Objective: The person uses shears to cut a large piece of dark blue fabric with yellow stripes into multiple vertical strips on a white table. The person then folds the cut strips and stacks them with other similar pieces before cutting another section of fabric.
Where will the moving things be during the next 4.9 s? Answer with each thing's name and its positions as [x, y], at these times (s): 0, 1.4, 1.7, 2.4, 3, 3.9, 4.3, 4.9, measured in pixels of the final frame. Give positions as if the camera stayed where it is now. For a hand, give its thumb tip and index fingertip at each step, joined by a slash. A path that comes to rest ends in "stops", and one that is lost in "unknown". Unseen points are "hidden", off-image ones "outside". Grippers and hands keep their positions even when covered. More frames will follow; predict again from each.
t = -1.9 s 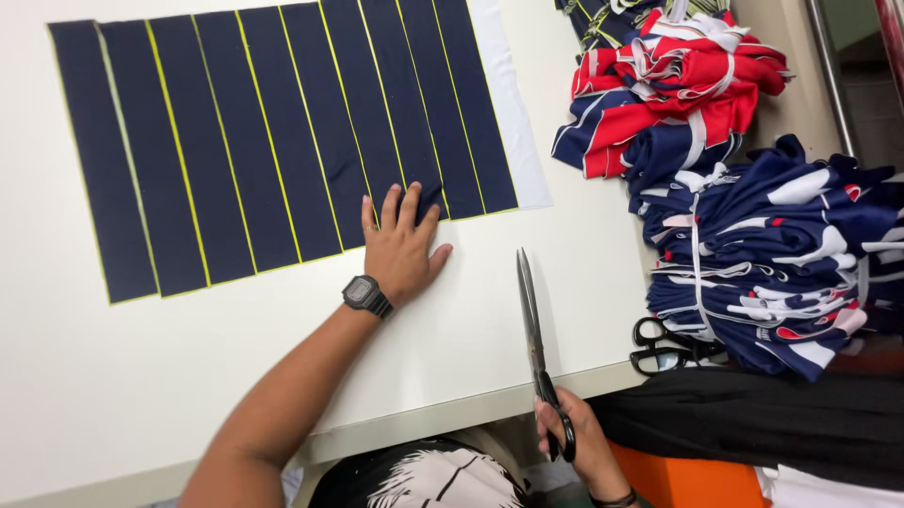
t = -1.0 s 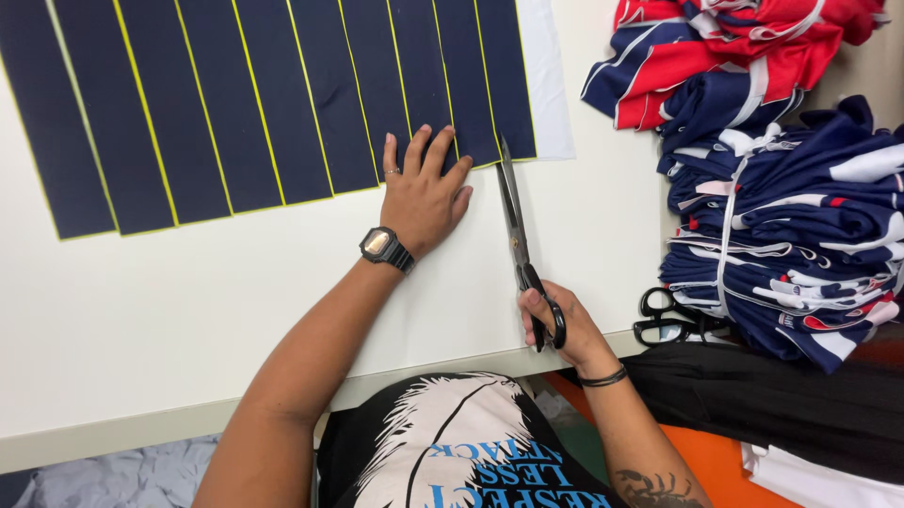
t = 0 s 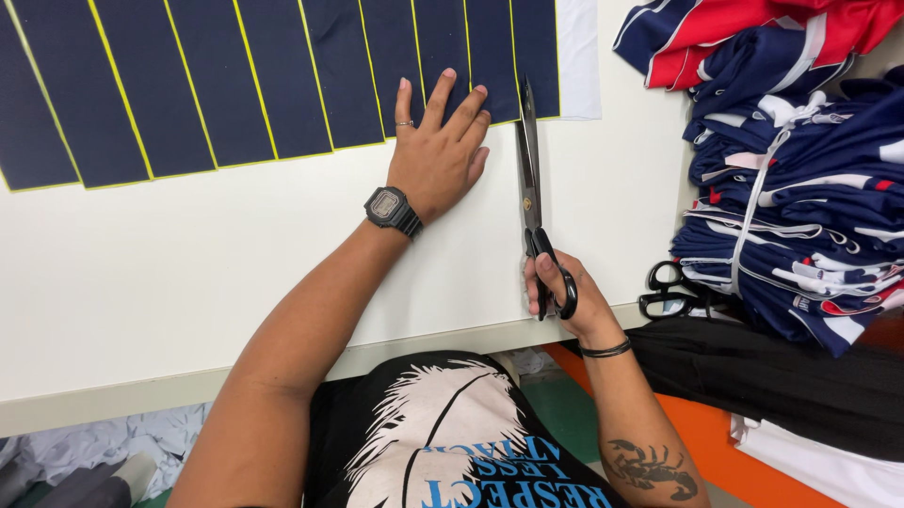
black-handled shears: [533, 212] [528, 164] [526, 150] [526, 148] [526, 117] [518, 98] [520, 76] [520, 65]
left hand: [483, 150]/[485, 115] [486, 154]/[492, 122] [486, 152]/[492, 121] [486, 153]/[491, 122] [487, 152]/[491, 120] [494, 56]/[489, 25] [486, 48]/[481, 12] [488, 48]/[481, 14]
right hand: [544, 253]/[527, 276] [538, 200]/[523, 233] [535, 186]/[521, 219] [531, 184]/[523, 218] [538, 152]/[521, 192] [528, 133]/[516, 175] [529, 105]/[515, 153] [529, 92]/[515, 141]

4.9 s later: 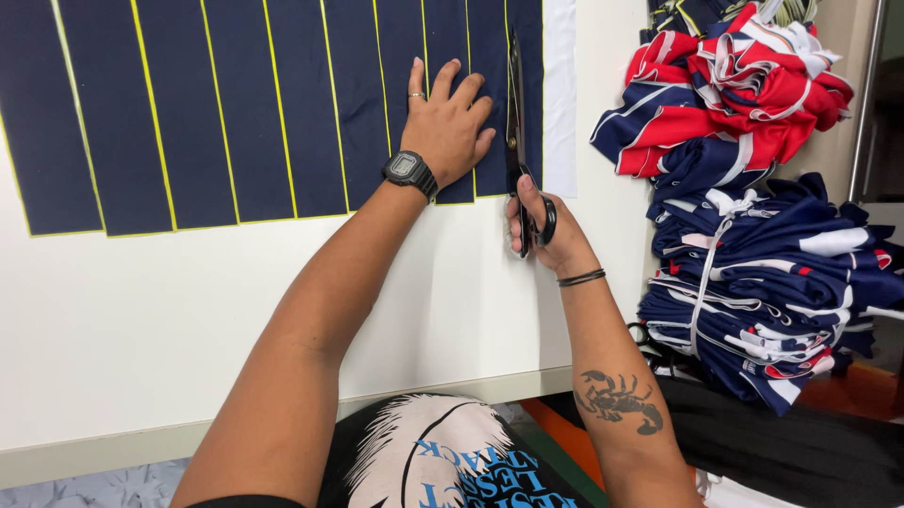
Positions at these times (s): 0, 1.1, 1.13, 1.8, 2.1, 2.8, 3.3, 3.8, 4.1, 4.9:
black-handled shears: [517, 152] [513, 109] [513, 110] [508, 94] [507, 76] [505, 51] [503, 43] [501, 25] [498, 16] outside
left hand: [488, 134]/[484, 107] [486, 134]/[482, 107] [486, 134]/[481, 107] [481, 68]/[475, 33] [482, 67]/[477, 31] [481, 64]/[474, 29] [480, 62]/[475, 24] [478, 65]/[472, 29] outside outside
right hand: [525, 176]/[509, 214] [524, 126]/[511, 171] [523, 126]/[511, 171] [523, 109]/[509, 159] [518, 96]/[505, 145] [517, 65]/[504, 119] [509, 58]/[502, 109] [502, 38]/[501, 89] [510, 31]/[498, 90] [525, 22]/[506, 76]

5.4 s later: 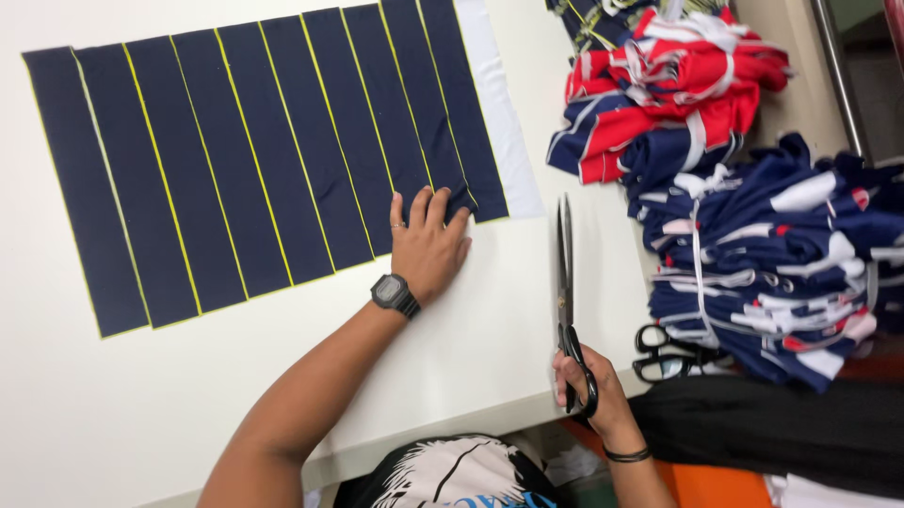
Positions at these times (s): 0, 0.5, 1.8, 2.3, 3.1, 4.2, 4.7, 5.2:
black-handled shears: [565, 313] [552, 346] [517, 289] [516, 282] [511, 253] [502, 226] [501, 209] [496, 194]
left hand: [464, 238]/[462, 216] [466, 235]/[466, 209] [480, 252]/[478, 226] [481, 252]/[480, 226] [482, 253]/[480, 226] [477, 195]/[466, 165] stops
right hand: [565, 356]/[553, 368] [553, 385]/[548, 402] [527, 328]/[524, 352] [521, 316]/[522, 343] [523, 288]/[520, 316] [519, 256]/[513, 289] [508, 241]/[516, 270] [507, 219]/[508, 254]

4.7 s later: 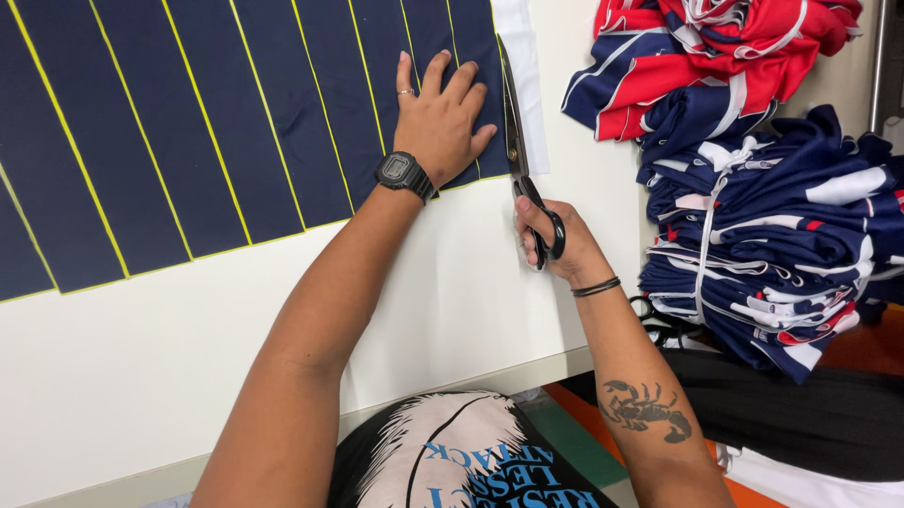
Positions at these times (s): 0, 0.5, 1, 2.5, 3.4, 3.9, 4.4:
black-handled shears: [517, 159] [514, 141] [513, 114] [502, 37] outside outside outside
left hand: [489, 131]/[478, 92] [489, 135]/[478, 94] [488, 132]/[479, 91] [472, 12]/outside [469, 4]/outside stops
right hand: [522, 197]/[522, 229] [525, 173]/[517, 211] [526, 144]/[516, 187] [516, 70]/[509, 122] [507, 30]/[505, 86] [500, 9]/[505, 62] outside/[504, 38]

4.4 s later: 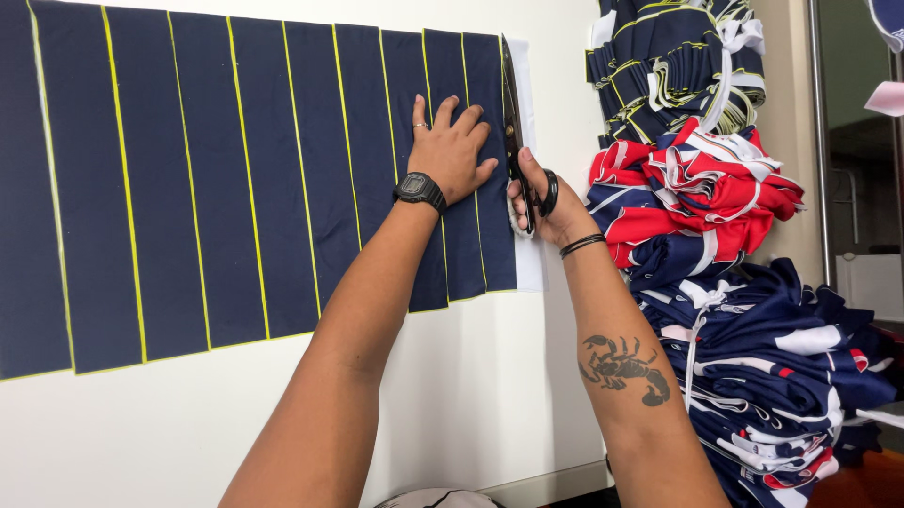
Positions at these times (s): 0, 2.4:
black-handled shears: [513, 137] [597, 284]
left hand: [491, 164]/[483, 130] outside/[21, 431]
right hand: [524, 149]/[516, 193] [500, 324]/[507, 311]

